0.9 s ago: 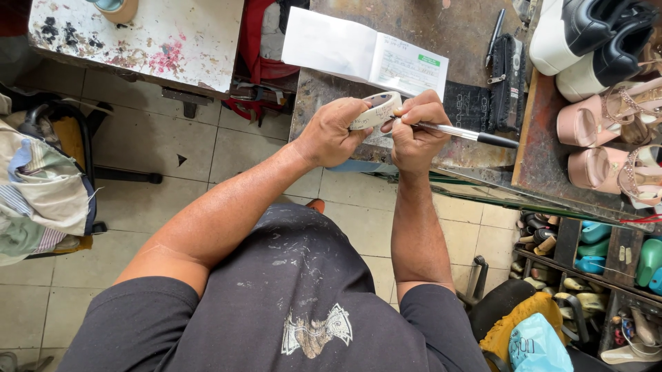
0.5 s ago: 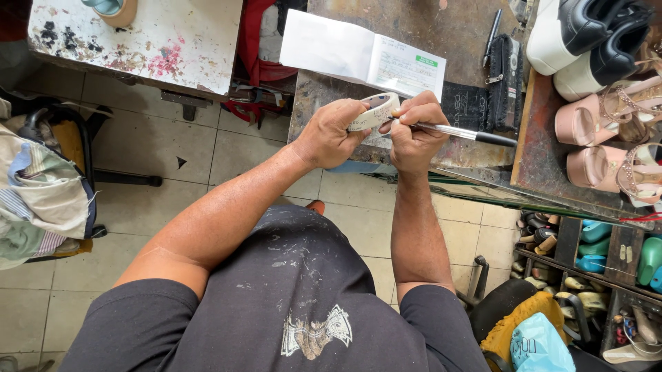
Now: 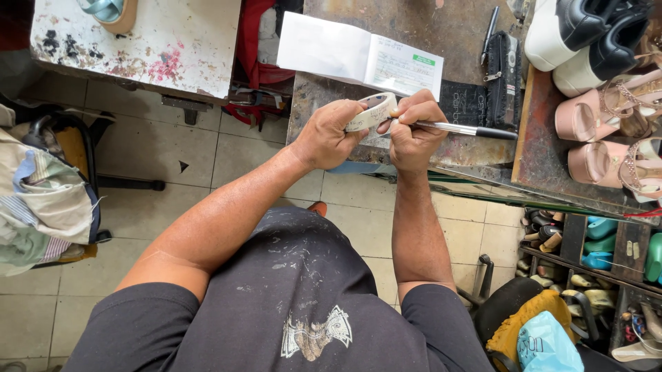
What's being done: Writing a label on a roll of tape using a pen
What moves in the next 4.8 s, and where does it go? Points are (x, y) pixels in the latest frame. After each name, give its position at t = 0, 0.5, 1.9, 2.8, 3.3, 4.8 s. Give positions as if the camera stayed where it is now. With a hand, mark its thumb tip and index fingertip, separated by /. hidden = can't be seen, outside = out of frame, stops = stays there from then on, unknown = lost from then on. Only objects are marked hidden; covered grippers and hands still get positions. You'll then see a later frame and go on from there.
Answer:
silver pen with black cap: (454, 128) (457, 127) (444, 132) (445, 129) (444, 130) (471, 102)
right hand: (391, 114)/(403, 125) (393, 114)/(407, 124) (386, 114)/(395, 122) (386, 113)/(395, 120) (384, 112)/(393, 121) (421, 131)/(426, 114)

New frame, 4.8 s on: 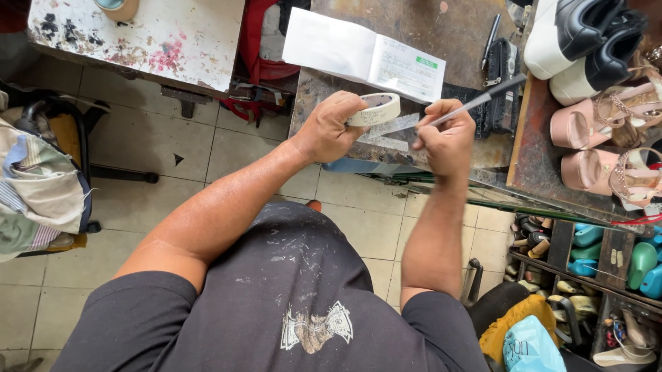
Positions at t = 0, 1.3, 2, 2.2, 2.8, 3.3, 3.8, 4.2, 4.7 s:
roll of white masking tape: (374, 109) (392, 152) (399, 157) (391, 162) (385, 188) (418, 212) (426, 232) (447, 244) (462, 263)
silver pen with black cap: (472, 104) (444, 133) (444, 133) (444, 133) (444, 133) (444, 133) (444, 133) (444, 133) hidden
left hand: (366, 125)/(370, 116) (376, 152)/(375, 123) (371, 151)/(373, 118) (380, 178)/(378, 151) (365, 194)/(356, 161) (383, 208)/(390, 192) (402, 218)/(408, 207) (431, 243)/(429, 209) (433, 246)/(437, 230)
right hand: (422, 131)/(427, 115) (398, 168)/(412, 139) (391, 184)/(406, 164) (372, 181)/(391, 164) (366, 206)/(376, 195) (393, 222)/(404, 216) (425, 251)/(439, 224) (445, 258)/(451, 247) (454, 271)/(458, 251)

